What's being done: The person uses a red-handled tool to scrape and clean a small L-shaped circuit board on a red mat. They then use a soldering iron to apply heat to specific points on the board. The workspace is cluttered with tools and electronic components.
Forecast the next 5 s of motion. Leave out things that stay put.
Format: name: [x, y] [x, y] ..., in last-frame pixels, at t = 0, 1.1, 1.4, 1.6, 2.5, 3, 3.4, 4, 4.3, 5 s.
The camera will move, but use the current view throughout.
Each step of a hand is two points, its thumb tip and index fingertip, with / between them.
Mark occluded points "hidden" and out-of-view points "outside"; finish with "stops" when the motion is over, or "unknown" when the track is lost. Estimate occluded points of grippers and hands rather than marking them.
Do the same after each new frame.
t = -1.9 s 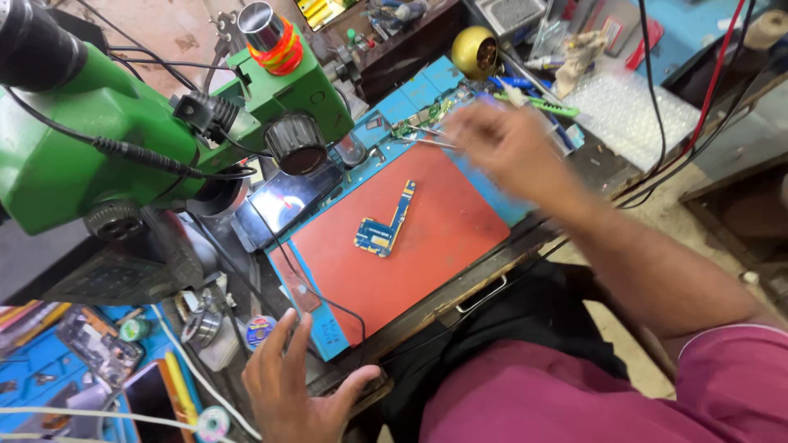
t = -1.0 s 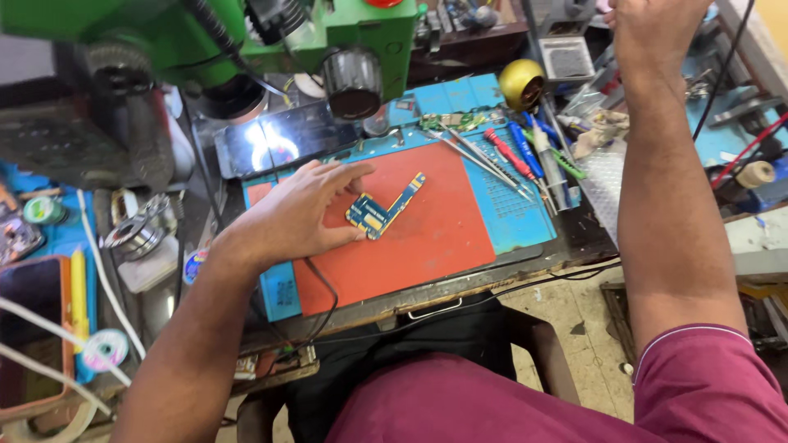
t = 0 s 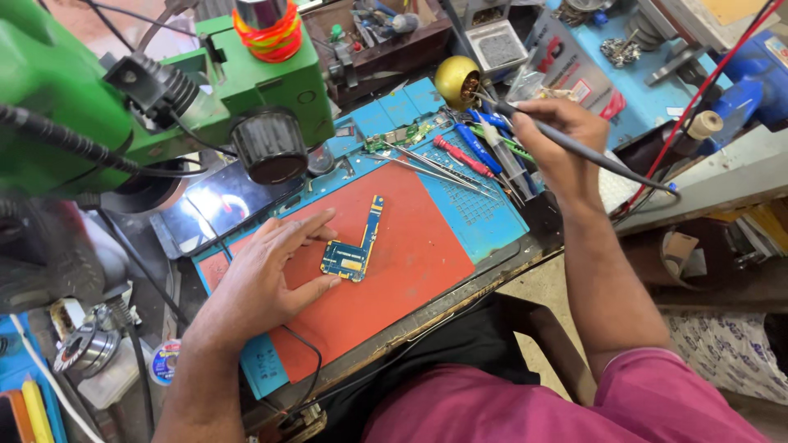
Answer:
black soldering iron: [542, 128] [525, 90] [523, 83] [521, 84] [521, 82] [530, 81] [529, 85] [555, 142] [530, 143] [519, 205]
clear flux syringe: [508, 161] [508, 161] [508, 161] [508, 161] [508, 161] [508, 161] [508, 161] [508, 161] [502, 147] [473, 183]
right hand: [521, 117]/[524, 103] [483, 87]/[486, 73] [479, 85]/[482, 72] [481, 85]/[483, 73] [484, 82]/[488, 73] [486, 82]/[490, 70] [488, 82]/[490, 70] [518, 119]/[520, 105] [495, 154]/[515, 123] [481, 203]/[484, 180]

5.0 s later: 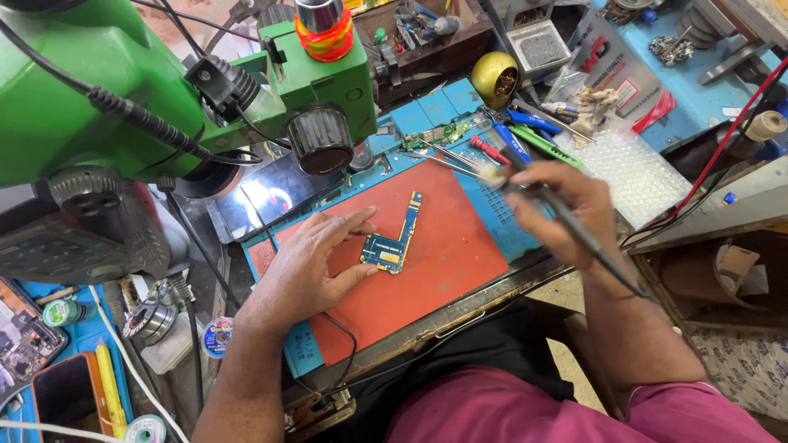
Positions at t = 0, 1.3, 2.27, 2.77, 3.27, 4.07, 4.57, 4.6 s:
black soldering iron: [557, 207] [499, 239] [496, 240] [498, 238] [502, 238] [515, 240] [612, 128] [610, 126]
clear flux syringe: [508, 182] [447, 239] [447, 242] [448, 242] [450, 242] [460, 243] [585, 117] [574, 112]
left hand: [372, 275]/[373, 208] [388, 272]/[381, 197] unknown
right hand: [516, 204]/[520, 181] [479, 240]/[489, 234] [474, 239]/[486, 239] [478, 236]/[490, 238] [482, 237]/[493, 239] [496, 237]/[511, 238] [575, 137]/[607, 120] [571, 136]/[606, 119]

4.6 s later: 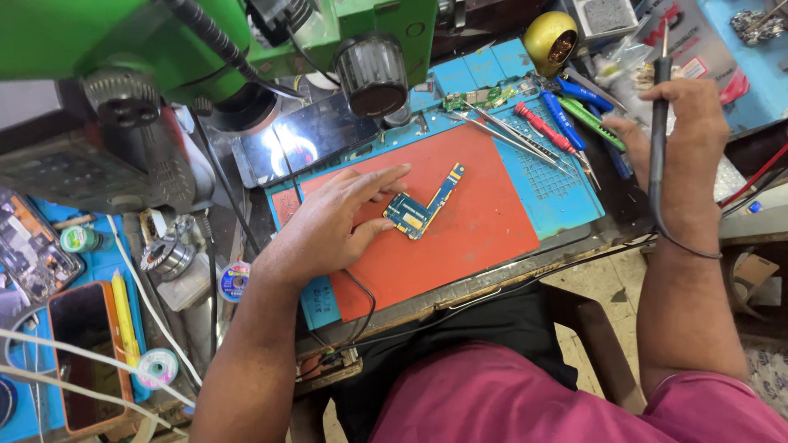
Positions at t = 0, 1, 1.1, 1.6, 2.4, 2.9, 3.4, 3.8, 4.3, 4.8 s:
blue L-shaped circuit board: [416, 213] [427, 212] [431, 209] [435, 213] [443, 213] [446, 212] [449, 211] stops
black soldering iron: [660, 111] [542, 225] [538, 216] [523, 229] [519, 241] [518, 244] [518, 247] stops
left hand: [392, 232]/[406, 162] [430, 249]/[410, 147] [444, 247]/[407, 135] [422, 233]/[414, 130] [417, 235]/[417, 136] stops
right hand: [614, 118]/[657, 102] [505, 212]/[502, 199] [509, 206]/[502, 190] [489, 227]/[486, 208] [482, 232]/[484, 216] [484, 236]/[486, 220] [485, 241]/[486, 223] [485, 242]/[486, 226] stops

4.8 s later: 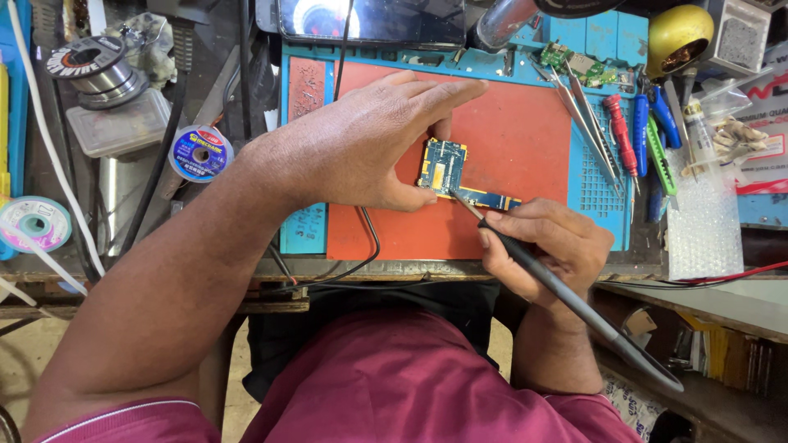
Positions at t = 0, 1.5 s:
blue L-shaped circuit board: [446, 174] [408, 141]
black soldering iron: [516, 250] outside
left hand: [424, 191]/[478, 82] [266, 264]/[260, 233]
right hand: [486, 228]/[498, 213] outside

